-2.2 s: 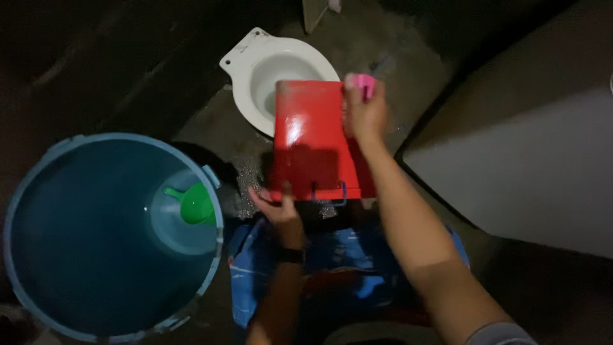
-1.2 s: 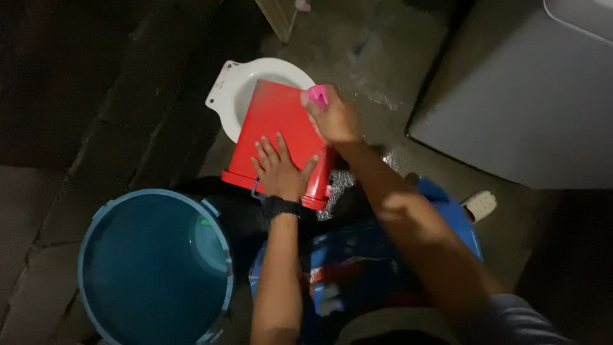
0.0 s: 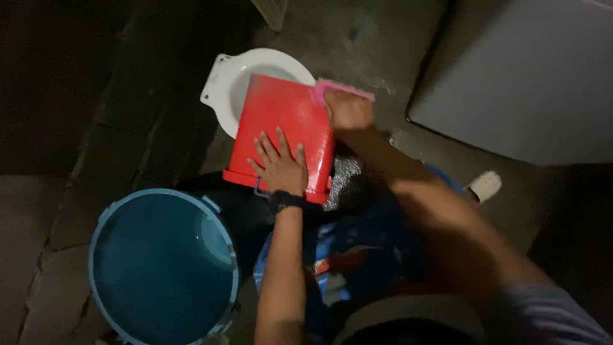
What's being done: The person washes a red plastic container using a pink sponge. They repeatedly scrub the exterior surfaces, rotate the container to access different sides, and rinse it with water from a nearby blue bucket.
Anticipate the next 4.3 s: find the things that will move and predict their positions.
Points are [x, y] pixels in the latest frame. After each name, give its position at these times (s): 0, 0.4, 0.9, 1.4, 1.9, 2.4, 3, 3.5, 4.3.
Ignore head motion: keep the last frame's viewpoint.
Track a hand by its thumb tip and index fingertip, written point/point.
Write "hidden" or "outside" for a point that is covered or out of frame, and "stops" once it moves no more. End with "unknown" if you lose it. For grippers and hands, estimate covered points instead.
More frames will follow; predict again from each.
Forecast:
red plastic container: [284, 140] [286, 142] [284, 143] [286, 141] [285, 143] [295, 149] [288, 164] [300, 152] [299, 147]
pink scrubber: [337, 92] [320, 140] [330, 88] [323, 125] [343, 98] [318, 91] [281, 120] [253, 98] [249, 119]
left hand: [300, 148]/[277, 130] [299, 148]/[278, 130] [299, 148]/[277, 131] [302, 149]/[278, 132] [301, 148]/[275, 134] [288, 162]/[232, 153] [269, 174]/[219, 172] [275, 168]/[260, 158] [271, 162]/[251, 154]
right hand: [324, 108]/[325, 109] [314, 146]/[316, 143] [332, 94]/[334, 84] [325, 125]/[328, 120] [334, 98]/[339, 94] [314, 101]/[324, 78] [270, 127]/[288, 99] [243, 110]/[254, 85] [245, 124]/[251, 104]

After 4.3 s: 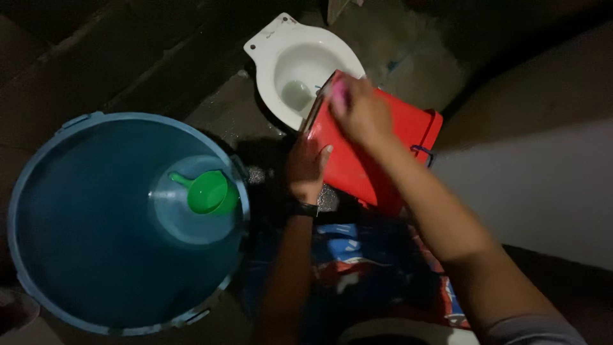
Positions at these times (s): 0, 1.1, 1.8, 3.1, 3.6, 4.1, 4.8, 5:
pink scrubber: [339, 95] [335, 68] [318, 118] [319, 127] hidden hidden [319, 83] [320, 95]
left hand: [332, 148]/[311, 130] [322, 152]/[310, 135] [327, 157]/[313, 144] [328, 158]/[308, 141] stops
right hand: [335, 97]/[346, 80] [325, 75]/[338, 54] [318, 118]/[319, 93] [316, 121]/[325, 101] [314, 64]/[321, 51] [321, 54]/[328, 38] [315, 82]/[326, 69] [313, 58]/[327, 50]

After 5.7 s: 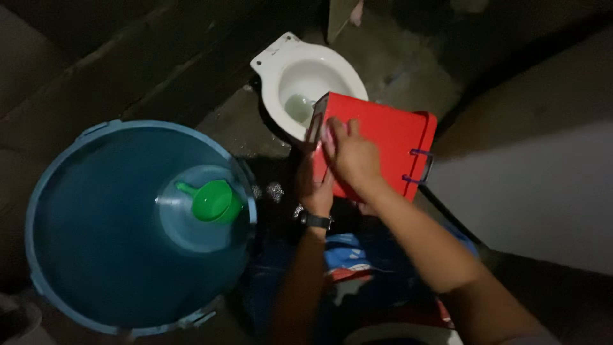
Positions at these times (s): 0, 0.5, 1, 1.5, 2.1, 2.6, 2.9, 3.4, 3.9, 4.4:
red plastic container: [370, 150] [369, 151] [368, 154] [371, 146] [372, 144] [368, 145] [371, 140] [368, 134] [367, 126] [364, 116]
pink scrubber: [328, 137] [326, 73] [335, 75] [398, 110] [335, 130] [345, 146] [370, 148] [398, 103] [356, 122] [413, 121]
left hand: [332, 166]/[314, 149] [333, 163]/[313, 149] [331, 162]/[316, 151] [320, 152]/[316, 142] [313, 147]/[310, 140] [314, 145]/[313, 139] [311, 143]/[309, 135] [320, 150]/[318, 141] [319, 145]/[309, 130] [335, 163]/[316, 150]
right hand: [325, 134]/[332, 117] [320, 72]/[330, 67] [327, 77]/[336, 67] [389, 110]/[401, 102] [333, 128]/[341, 121] [347, 135]/[358, 130] [363, 144]/[378, 136] [388, 97]/[403, 91] [346, 118]/[361, 108] [404, 119]/[418, 106]

